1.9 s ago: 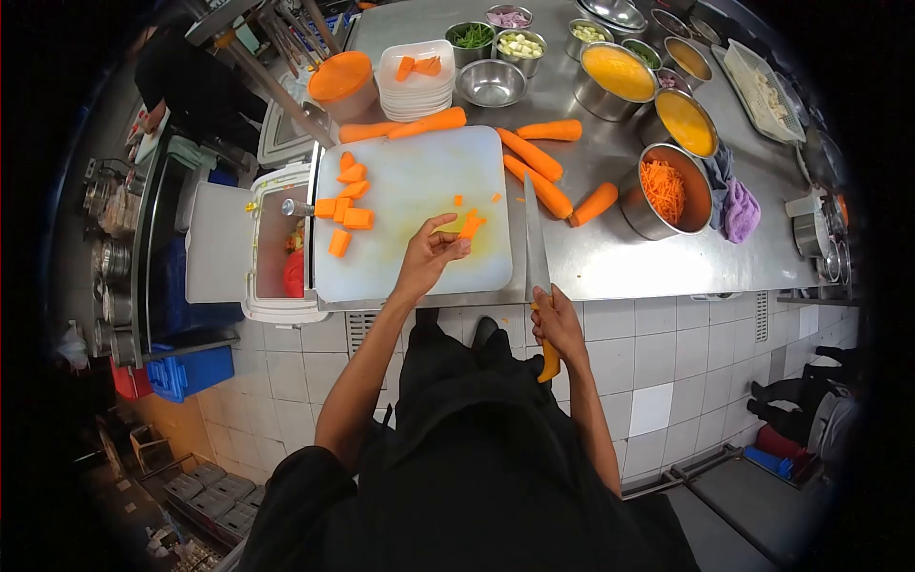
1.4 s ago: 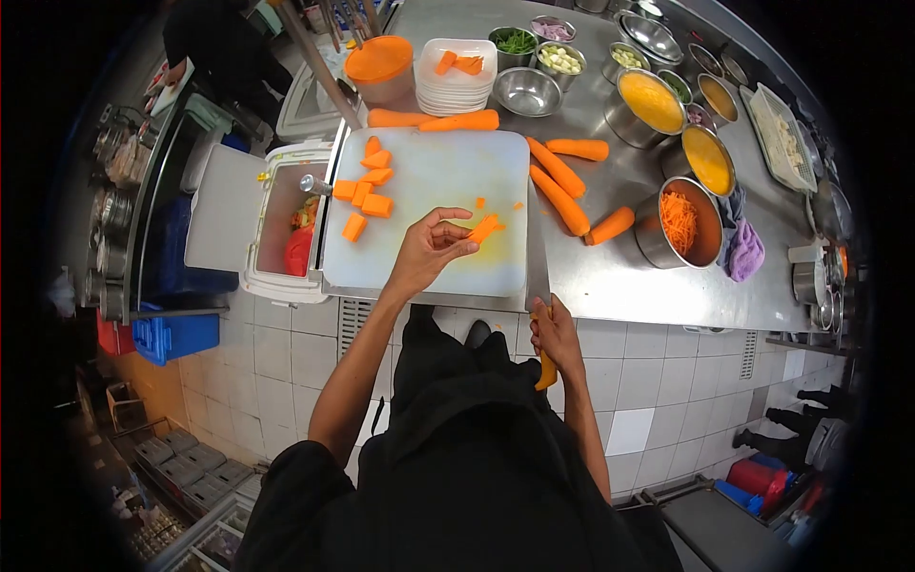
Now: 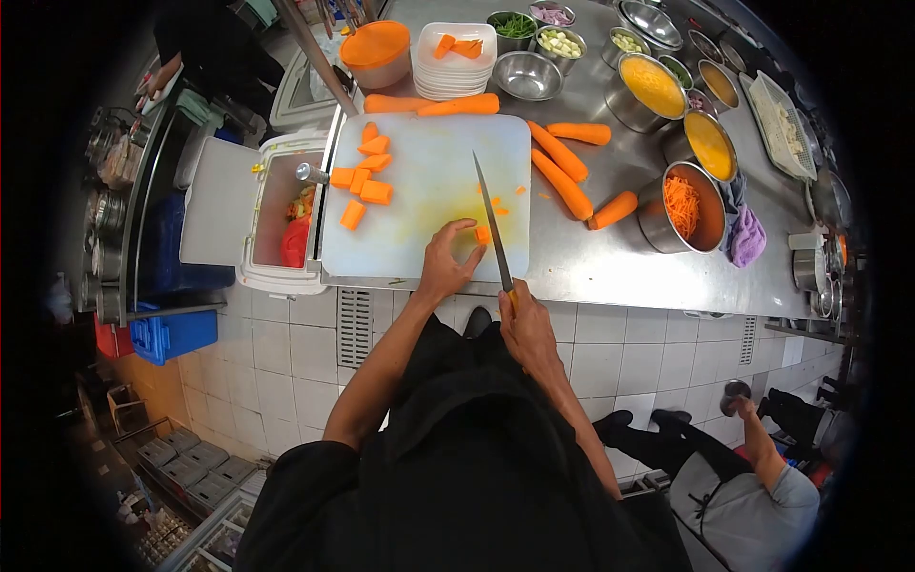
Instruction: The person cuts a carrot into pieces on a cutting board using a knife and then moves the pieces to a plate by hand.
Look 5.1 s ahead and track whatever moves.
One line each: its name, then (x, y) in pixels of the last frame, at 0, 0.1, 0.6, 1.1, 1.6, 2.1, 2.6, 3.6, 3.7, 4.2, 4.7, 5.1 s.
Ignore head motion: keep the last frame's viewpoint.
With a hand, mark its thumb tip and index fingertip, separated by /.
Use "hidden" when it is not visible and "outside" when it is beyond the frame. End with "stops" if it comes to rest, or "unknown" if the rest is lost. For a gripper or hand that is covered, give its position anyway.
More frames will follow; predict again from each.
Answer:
chef's knife with yellow handle: (499, 252) (496, 252) (489, 251) (486, 250) (486, 248) (486, 246) (503, 252) (499, 255) (498, 256) (500, 253) (522, 253) (518, 258)
right hand: (501, 293)/(511, 289) (498, 295)/(509, 289) (486, 292)/(500, 283) (486, 291)/(498, 283) (488, 292)/(497, 280) (485, 287)/(497, 282) (505, 288)/(515, 289) (503, 281)/(509, 288) (502, 280)/(509, 289) (502, 278)/(504, 287) (522, 277)/(523, 288) (520, 284)/(519, 295)

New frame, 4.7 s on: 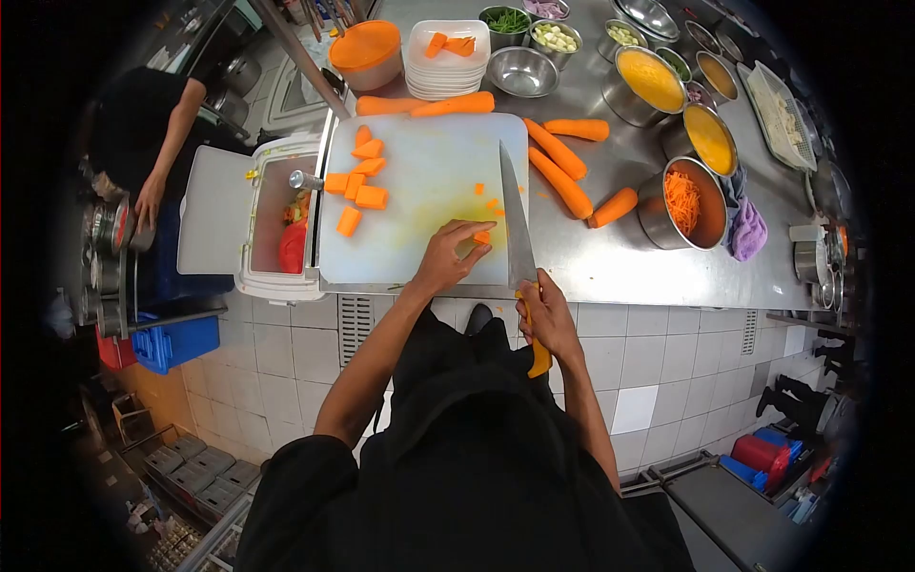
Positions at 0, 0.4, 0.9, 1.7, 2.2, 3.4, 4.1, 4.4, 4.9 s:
chef's knife with yellow handle: (522, 257) (518, 262) (498, 261) (496, 259) (493, 255) (539, 259) (513, 260) (500, 257) (495, 256)
left hand: (490, 249)/(490, 225) (490, 257)/(481, 225) (475, 245)/(474, 232) (475, 236)/(470, 235) (475, 235)/(468, 236) (496, 247)/(497, 221) (487, 246)/(476, 228) (481, 246)/(478, 233) (479, 239)/(479, 233)
right hand: (523, 282)/(523, 293) (521, 289)/(520, 299) (498, 287)/(503, 299) (500, 287)/(504, 292) (496, 280)/(503, 286) (537, 281)/(537, 291) (514, 295)/(522, 297) (503, 299)/(510, 294) (503, 298)/(510, 287)

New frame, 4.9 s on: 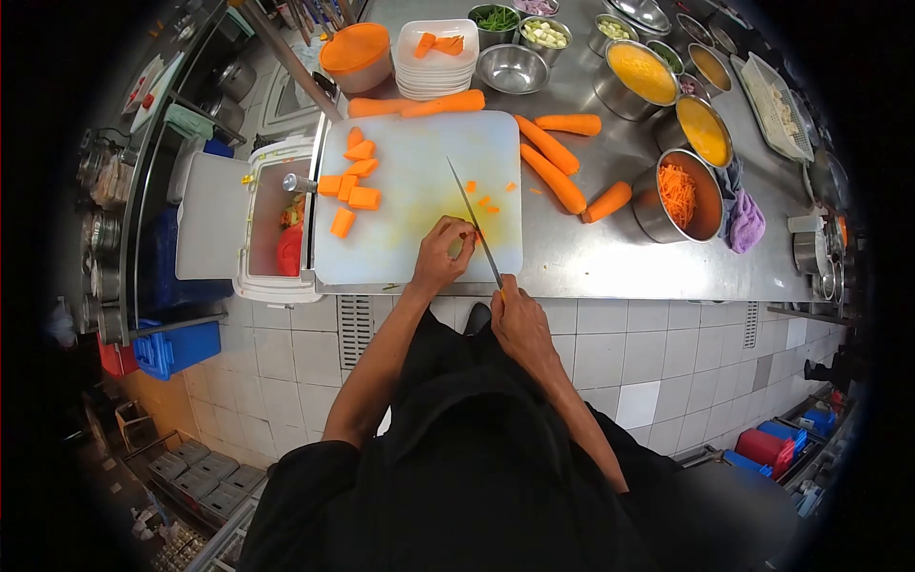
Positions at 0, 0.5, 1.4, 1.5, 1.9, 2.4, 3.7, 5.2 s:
right hand: (496, 294)/(504, 284) (498, 290)/(505, 283) (508, 282)/(515, 281) (505, 284)/(511, 285) (506, 282)/(511, 286) (501, 275)/(509, 281) (494, 289)/(499, 297) (494, 287)/(500, 295)

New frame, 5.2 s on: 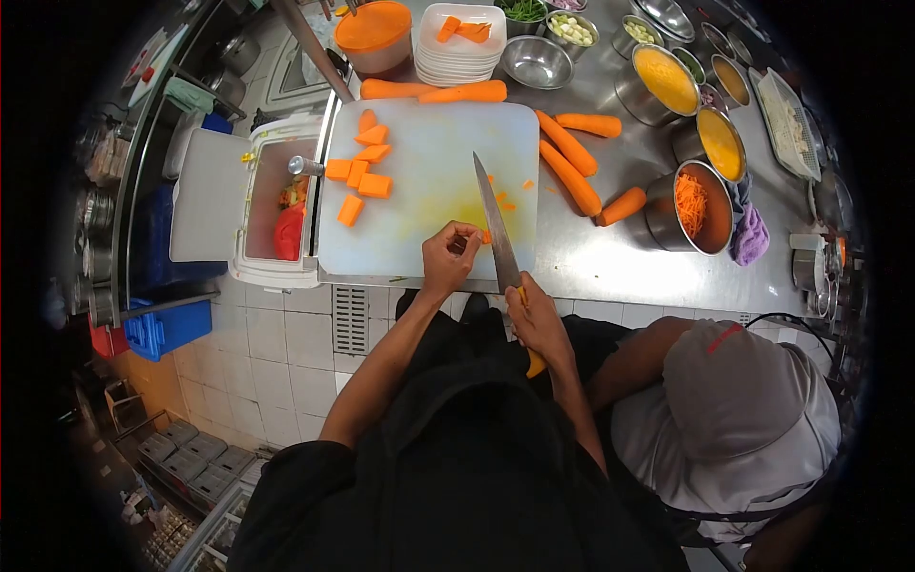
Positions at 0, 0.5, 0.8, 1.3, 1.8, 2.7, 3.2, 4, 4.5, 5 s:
chef's knife with yellow handle: (505, 260) (504, 259) (520, 247) (519, 214) (513, 207) (519, 214) (519, 215) (549, 246) (515, 260) (490, 257)
small carved carrot block: (486, 237) (485, 236) (486, 235) (482, 219) (481, 215) (487, 211) (485, 210) (486, 217) (486, 239) (483, 238)
left hand: (479, 232)/(477, 234) (479, 231)/(478, 233) (485, 230)/(478, 221) (482, 220)/(476, 209) (482, 212)/(481, 192) (489, 212)/(494, 189) (478, 188)/(491, 169) (474, 218)/(485, 204) (479, 252)/(472, 237) (474, 246)/(479, 235)
right hand: (509, 289)/(513, 296) (507, 284)/(507, 292) (521, 270)/(520, 277) (515, 235)/(515, 244) (507, 226)/(512, 238) (511, 235)/(514, 246) (512, 235)/(509, 246) (542, 267)/(542, 279) (509, 295)/(519, 296) (491, 299)/(500, 294)

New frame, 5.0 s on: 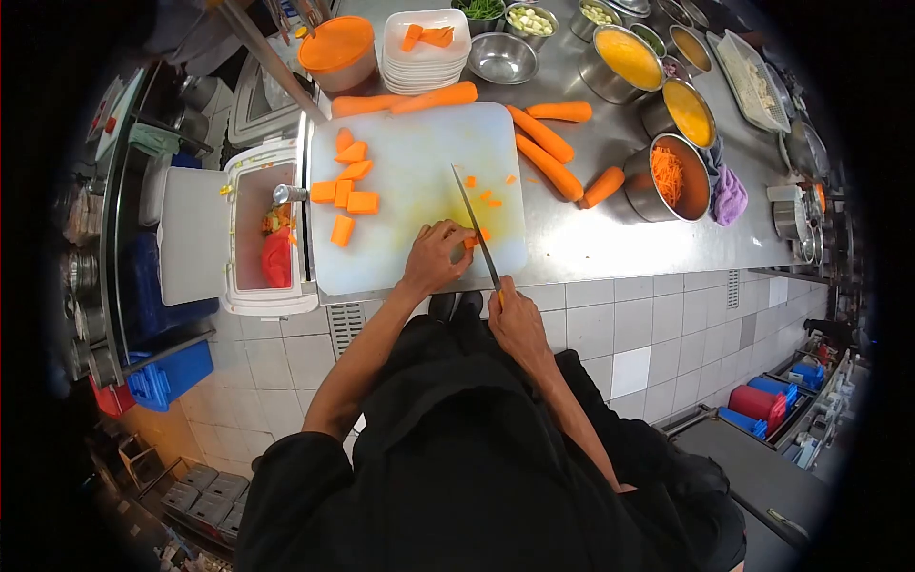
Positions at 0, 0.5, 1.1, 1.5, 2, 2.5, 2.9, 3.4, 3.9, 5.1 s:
chef's knife with yellow handle: (486, 255) (483, 248) (485, 247) (484, 248) (491, 255) (488, 255) (488, 253) (489, 253) (519, 262) (493, 262)
left hand: (468, 247)/(472, 235) (469, 253)/(472, 238) (468, 246)/(469, 239) (469, 247)/(468, 239) (465, 241)/(464, 231) (464, 241)/(463, 231) (464, 240)/(462, 233) (465, 241)/(462, 235) (467, 240)/(486, 223) (466, 244)/(465, 236)
right hand: (493, 295)/(501, 289) (491, 289)/(500, 285) (491, 285)/(500, 279) (492, 285)/(500, 280) (492, 284)/(499, 287) (489, 282)/(494, 291) (491, 282)/(496, 286) (491, 277)/(493, 280) (514, 283)/(516, 289) (491, 288)/(492, 294)

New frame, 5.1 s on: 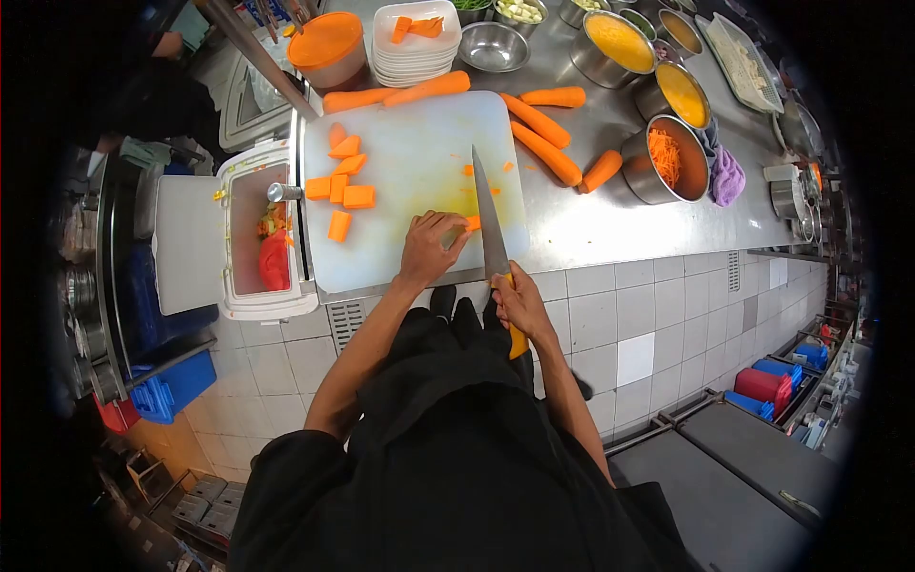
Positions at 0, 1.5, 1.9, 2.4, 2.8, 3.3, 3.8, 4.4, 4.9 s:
chef's knife with yellow handle: (495, 250) (500, 245) (523, 229) (541, 252) (533, 250) (523, 250) (517, 246) (491, 244) (492, 247)
small carved carrot block: (472, 223) (475, 224) (476, 222) (488, 204) (478, 196) (482, 218) (482, 210) (482, 223) (483, 223)
left hand: (466, 233)/(464, 225) (469, 233)/(466, 222) (455, 168)/(441, 139) (481, 219)/(479, 194) (482, 212)/(477, 183) (487, 226)/(475, 213) (474, 214)/(473, 211) (475, 239)/(473, 220) (474, 235)/(478, 221)
right hand: (494, 276)/(495, 283) (498, 270)/(498, 271) (515, 247)/(518, 254) (535, 272)/(533, 279) (529, 273)/(525, 280) (517, 273)/(519, 283) (511, 269)/(514, 279) (493, 286)/(502, 282) (498, 290)/(505, 286)

